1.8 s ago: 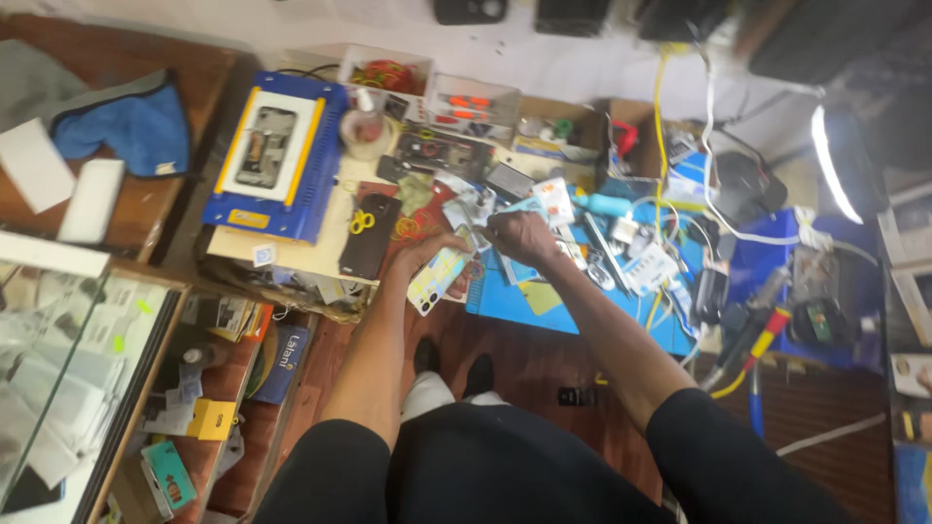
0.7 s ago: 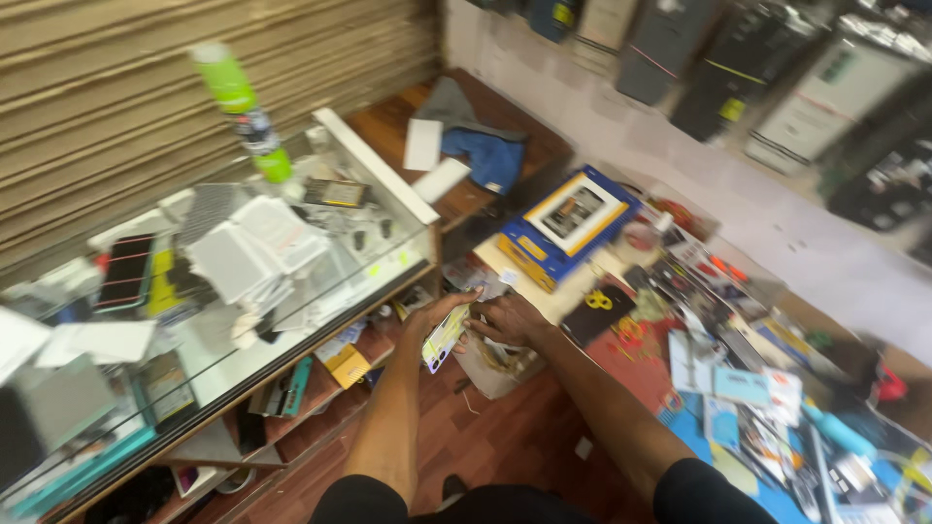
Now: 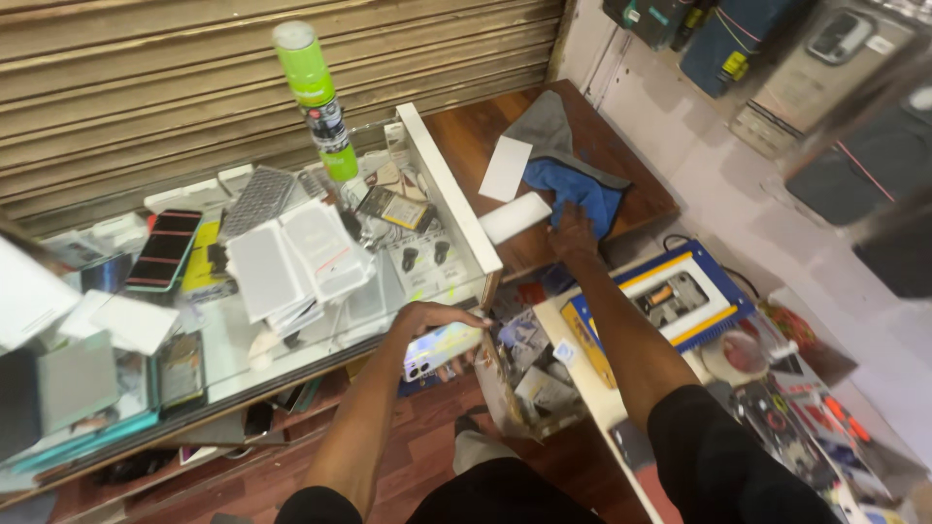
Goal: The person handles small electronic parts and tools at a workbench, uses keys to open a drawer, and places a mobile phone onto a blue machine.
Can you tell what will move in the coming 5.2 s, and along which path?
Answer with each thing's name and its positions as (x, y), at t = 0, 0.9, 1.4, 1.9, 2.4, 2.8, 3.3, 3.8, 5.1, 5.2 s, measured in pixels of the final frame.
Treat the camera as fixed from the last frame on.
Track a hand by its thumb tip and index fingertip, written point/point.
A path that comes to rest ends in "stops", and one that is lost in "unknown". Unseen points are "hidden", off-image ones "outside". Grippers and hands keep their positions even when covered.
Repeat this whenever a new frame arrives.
iridescent smartphone: (441, 349) (485, 279) (309, 337) (210, 404) (242, 332) (206, 339) outside outside outside outside
bunch of keys with black fob: hidden hidden hidden hidden (372, 198) (220, 268) outside outside outside outside
blue and grey cloth: (565, 167) (577, 152) (519, 208) (519, 208) (519, 208) (519, 208) hidden hidden hidden hidden
left hand: (491, 323)/(473, 354) (531, 257)/(523, 278) (327, 294)/(346, 299) (210, 348)/(245, 348) (241, 273)/(252, 282) (196, 268)/(221, 261) outside outside outside outside
right hand: (549, 226)/(569, 204) (614, 124)/(613, 128) (285, 243)/(306, 238) (391, 249)/(392, 232) (365, 202)/(366, 189) (235, 275)/(223, 267) outside outside outside outside

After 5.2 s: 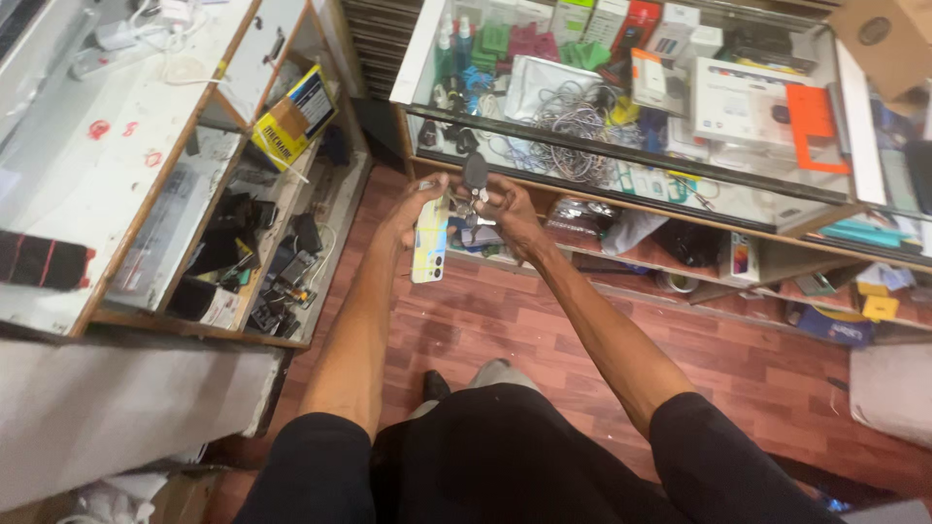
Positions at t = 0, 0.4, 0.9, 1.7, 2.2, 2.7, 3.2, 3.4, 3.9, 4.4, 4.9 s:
iridescent smartphone: (430, 239) (448, 239) (448, 235) (441, 235) (435, 229) (436, 236) (449, 252) (443, 263) (484, 233) (489, 257) (513, 261)
bunch of keys with black fob: (473, 186) (517, 178) (523, 181) (513, 187) (511, 182) (513, 191) (524, 212) (515, 226) (515, 263) (532, 221) (540, 218)
left hand: (447, 179)/(458, 182) (477, 185)/(488, 191) (486, 187)/(487, 190) (482, 196)/(486, 189) (475, 184)/(476, 185) (474, 191)/(474, 193) (503, 218)/(498, 221) (492, 221)/(493, 221) (499, 238)/(500, 234) (516, 219)/(522, 212) (536, 213)/(537, 213)
right hand: (475, 206)/(475, 176) (516, 189)/(517, 176) (523, 195)/(533, 173) (524, 194)/(517, 169) (527, 202)/(530, 176) (506, 210)/(517, 172) (506, 219)/(523, 197) (503, 228)/(552, 193) (516, 242)/(510, 243) (536, 224)/(539, 222) (542, 217)/(547, 216)

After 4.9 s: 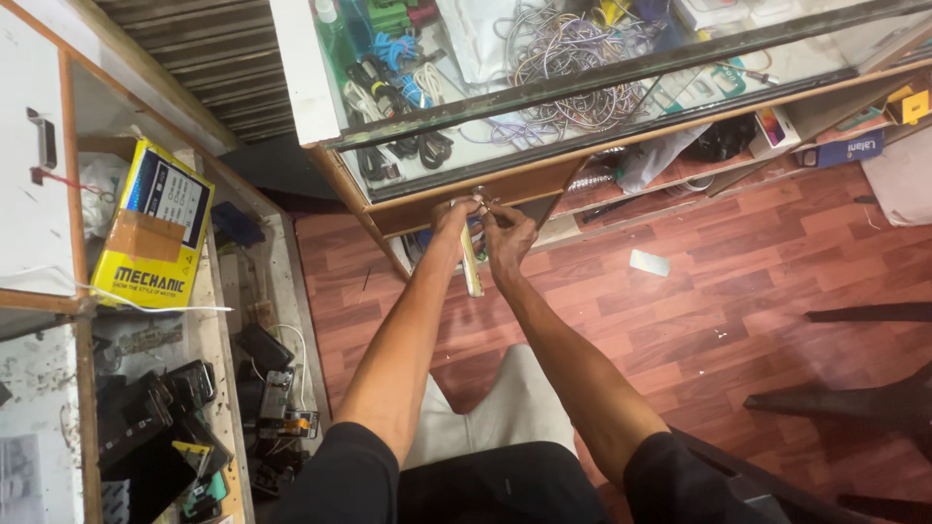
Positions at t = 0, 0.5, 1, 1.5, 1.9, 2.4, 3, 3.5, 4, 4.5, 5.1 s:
iridescent smartphone: (470, 259) (472, 266) (460, 278) (449, 286) (443, 278) (456, 268) (457, 261) (439, 283) hidden hidden (478, 321)
bunch of keys with black fob: (482, 208) (481, 215) (476, 232) (479, 237) (478, 236) (477, 224) (479, 219) (508, 227) (470, 228) (497, 277) (499, 291)
wooden drawer: (472, 196) (472, 196) (472, 196) (472, 196) (472, 196) (472, 196) (472, 196) (472, 196) (456, 213) (485, 233) (484, 259)
left hand: (478, 200)/(480, 197) (481, 202)/(480, 201) (474, 214)/(473, 214) (458, 228)/(463, 229) (458, 223)/(462, 225) (469, 215)/(472, 219) (461, 212)/(466, 213) (462, 250)/(472, 235) (463, 245)/(461, 218) (494, 289)/(485, 276) (505, 290)/(509, 292)
right hand: (483, 207)/(489, 203) (484, 215)/(490, 210) (477, 227)/(484, 219) (478, 232)/(481, 232) (482, 228)/(482, 225) (487, 219)/(487, 211) (490, 211)/(488, 206) (502, 207)/(506, 213) (481, 230)/(481, 212) (502, 276)/(503, 267) (519, 299)/(516, 304)

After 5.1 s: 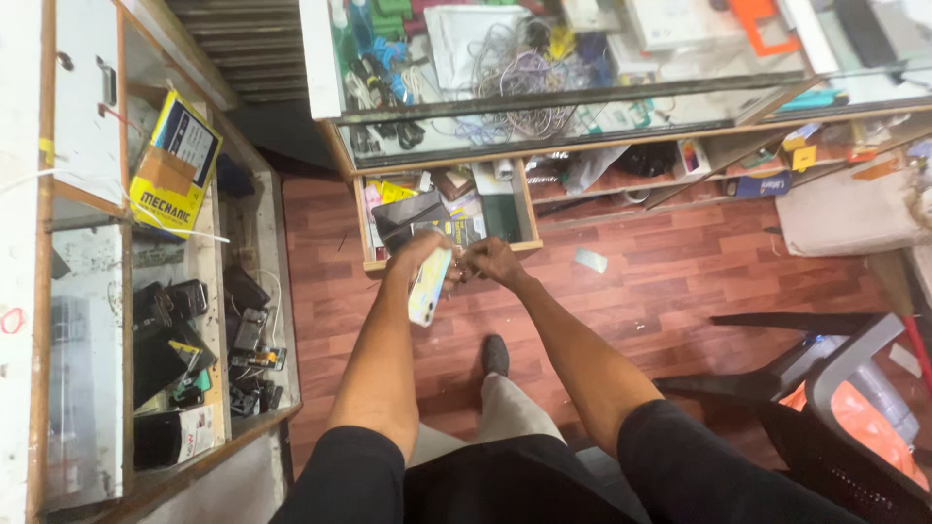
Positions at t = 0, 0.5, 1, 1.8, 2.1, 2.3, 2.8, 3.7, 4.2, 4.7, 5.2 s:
iridescent smartphone: (428, 285) (482, 219) (455, 211) (455, 211) (455, 211) hidden hidden hidden hidden hidden hidden
bunch of keys with black fob: (449, 258) (449, 269) (442, 269) (430, 269) (428, 224) (450, 204) hidden hidden hidden hidden hidden
wooden drawer: (444, 218) (444, 218) (444, 218) (395, 191) (396, 170) (428, 161) hidden hidden hidden hidden hidden
left hand: (450, 248)/(454, 252) (449, 237)/(453, 248) (425, 252)/(427, 253) (419, 248)/(418, 249) (423, 215)/(415, 214) (437, 191)/(437, 190) (705, 236)/(705, 242) outside outside outside outside
right hand: (463, 258)/(460, 263) (485, 216)/(486, 220) (468, 210)/(475, 216) (428, 265)/(429, 261) (429, 219)/(423, 217) (454, 202)/(447, 200) (694, 251)/(690, 240) outside outside outside outside

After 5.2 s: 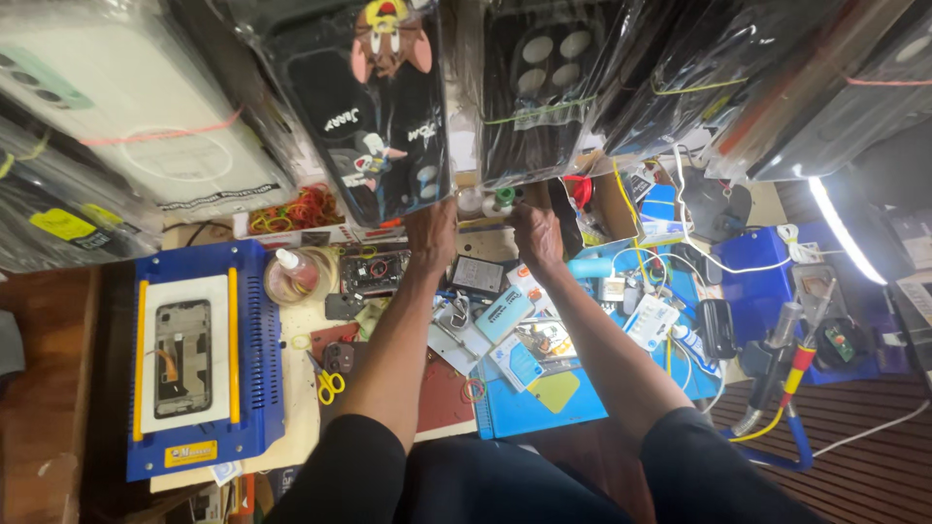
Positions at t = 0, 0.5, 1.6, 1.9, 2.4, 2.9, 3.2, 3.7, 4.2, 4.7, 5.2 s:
blue separator machine with phone frame: (200, 361) (200, 361) (200, 361) (200, 361) (188, 357) (165, 398) (164, 394) stops
left hand: (444, 216)/(448, 212) (413, 207)/(410, 211) (98, 332)/(100, 330) (90, 336)/(93, 337) (103, 402)/(106, 408) (64, 410)/(79, 416) (71, 393)/(86, 404) (73, 273)/(90, 264) (209, 222)/(205, 210) (203, 216)/(204, 209) (150, 227)/(149, 210)
right hand: (515, 217)/(511, 214) (500, 223)/(503, 198) (355, 222)/(347, 220) (344, 231)/(343, 224) (219, 410)/(242, 391) (207, 417)/(223, 419) (207, 421)/(217, 417) (192, 298)/(192, 301) (198, 221)/(188, 209) (187, 215)/(181, 200) (228, 197)/(227, 179)

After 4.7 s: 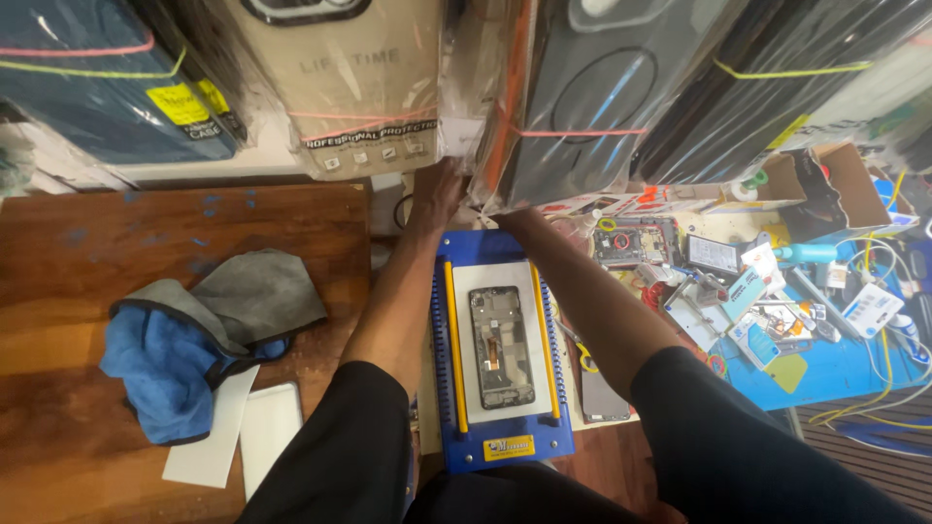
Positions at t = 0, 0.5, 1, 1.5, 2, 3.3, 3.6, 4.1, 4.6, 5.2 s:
blue separator machine with phone frame: (499, 349) (499, 349) (499, 349) (499, 349) (477, 347) (472, 347) (475, 350) (479, 354) (479, 356) (480, 459)
left hand: (462, 175)/(461, 168) (429, 184)/(430, 166) (548, 149)/(540, 135) (480, 176)/(469, 185) (405, 308)/(394, 311) (415, 320)/(405, 318) (416, 324)/(399, 322) (418, 320)/(418, 327) (415, 337)/(411, 344) (422, 473)/(400, 440)
right hand: (476, 173)/(472, 156) (552, 156)/(555, 135) (612, 141)/(624, 117) (588, 226)/(597, 220) (536, 330)/(539, 338) (524, 328)/(529, 317) (527, 333)/(530, 324) (531, 338)/(532, 326) (528, 331)/(533, 320) outside/(549, 489)

